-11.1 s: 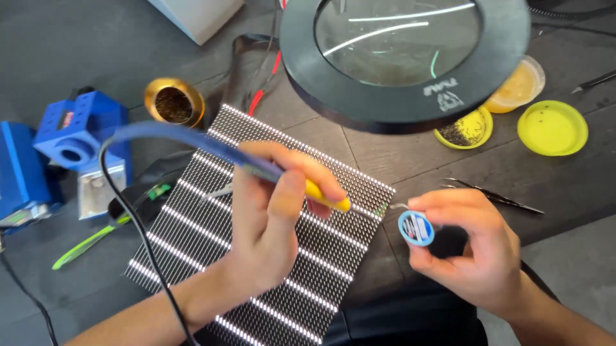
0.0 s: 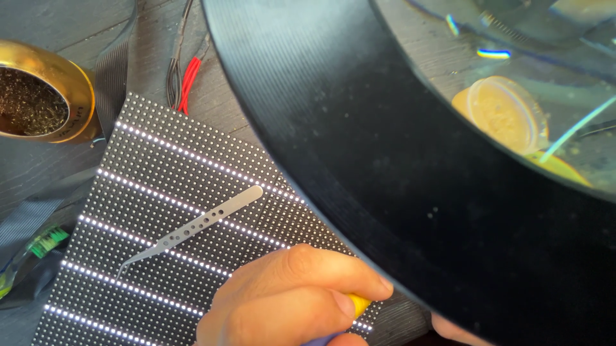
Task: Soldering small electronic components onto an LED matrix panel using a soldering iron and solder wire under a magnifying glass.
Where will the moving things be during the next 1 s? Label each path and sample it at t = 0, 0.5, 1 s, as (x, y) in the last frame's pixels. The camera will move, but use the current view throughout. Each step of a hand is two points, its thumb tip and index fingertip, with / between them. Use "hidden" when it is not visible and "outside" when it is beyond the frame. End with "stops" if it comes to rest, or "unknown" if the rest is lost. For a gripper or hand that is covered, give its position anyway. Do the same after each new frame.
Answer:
blue and yellow soldering iron: (325, 339) outside outside
left hand: (355, 317)/(344, 309) (352, 331)/(344, 316) outside

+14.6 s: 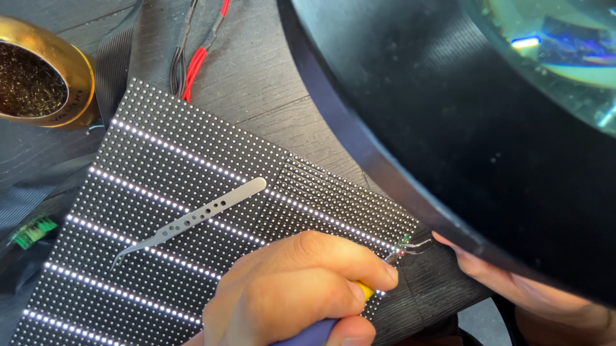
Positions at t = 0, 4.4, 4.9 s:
left hand: (362, 311)/(360, 294) (354, 323)/(353, 302) (348, 315)/(352, 300)

